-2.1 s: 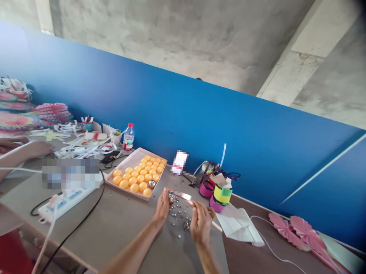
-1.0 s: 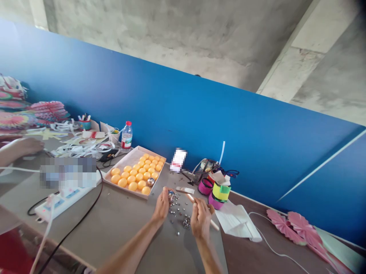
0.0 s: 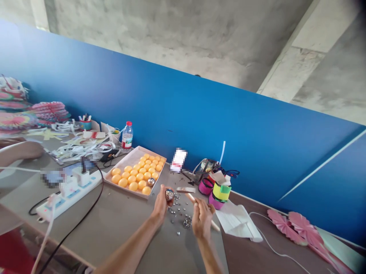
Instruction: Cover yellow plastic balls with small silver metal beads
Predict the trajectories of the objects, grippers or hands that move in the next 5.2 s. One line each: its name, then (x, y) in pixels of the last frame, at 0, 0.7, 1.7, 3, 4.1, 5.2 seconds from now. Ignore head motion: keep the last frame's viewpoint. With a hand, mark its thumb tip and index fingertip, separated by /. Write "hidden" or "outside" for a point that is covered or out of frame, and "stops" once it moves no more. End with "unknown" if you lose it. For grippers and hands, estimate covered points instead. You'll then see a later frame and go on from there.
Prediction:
hammer with wooden handle: (198, 207) (194, 207) (197, 206) (214, 219) stops
right hand: (196, 204)/(191, 200) (193, 205)/(188, 201) (195, 205)/(190, 200) (206, 207)/(205, 204) (193, 210)/(188, 209) (193, 207)/(190, 208)

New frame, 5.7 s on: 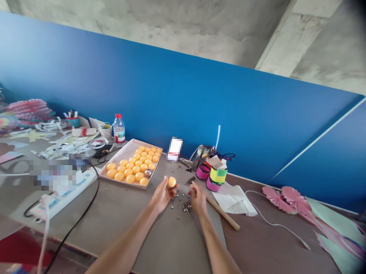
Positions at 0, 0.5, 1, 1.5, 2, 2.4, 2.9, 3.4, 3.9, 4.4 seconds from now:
yellow ball partly covered with silver beads: (172, 182) (175, 184) (177, 186) (178, 187) (179, 186) (179, 186) (180, 186) (180, 187) (177, 184) (177, 184)
small silver metal bead: (190, 187) (181, 189) (182, 189) (182, 188) (182, 188) (182, 187) (182, 188) (182, 188) hidden hidden
left hand: (168, 176)/(175, 181) (173, 179)/(175, 184) (176, 181)/(177, 182) (177, 183)/(179, 181) (178, 185)/(180, 181) (179, 186)/(180, 181) (180, 186)/(180, 181) (180, 186)/(180, 182) (176, 183)/(177, 181) (176, 183)/(177, 181)
right hand: (192, 188)/(190, 191) (183, 189)/(182, 186) (182, 189)/(182, 190) (182, 189)/(182, 190) (182, 189)/(181, 190) (183, 190)/(182, 190) (183, 190)/(184, 190) (185, 188)/(185, 191) (188, 196)/(186, 195) (191, 196)/(188, 197)

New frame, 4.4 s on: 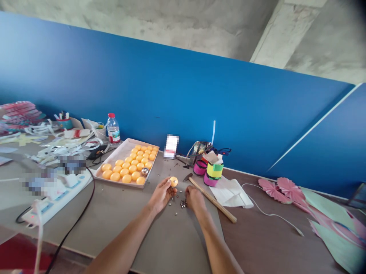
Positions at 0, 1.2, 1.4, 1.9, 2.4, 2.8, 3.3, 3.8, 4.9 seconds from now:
left hand: (173, 180)/(174, 178) (175, 182)/(177, 180) (175, 182)/(178, 180) (176, 182)/(178, 180) (178, 185)/(178, 181) (173, 180)/(176, 179) stops
right hand: (189, 192)/(186, 193) (181, 185)/(182, 187) (181, 186)/(181, 187) (181, 186)/(182, 187) (180, 186)/(182, 189) (185, 185)/(184, 186) (188, 193)/(186, 194) (184, 184)/(185, 186) (181, 186)/(182, 187)

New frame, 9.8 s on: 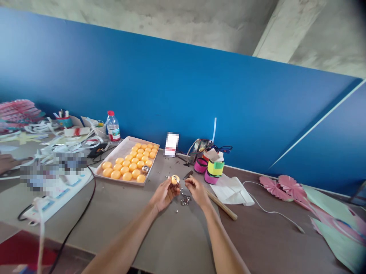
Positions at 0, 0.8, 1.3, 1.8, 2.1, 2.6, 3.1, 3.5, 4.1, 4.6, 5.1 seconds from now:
right hand: (185, 183)/(185, 183) (185, 191)/(184, 192) (188, 190)/(185, 191) (189, 179)/(188, 183) (183, 187)/(182, 186) (187, 189)/(184, 189) (184, 183)/(184, 181) (181, 184)/(182, 183) stops

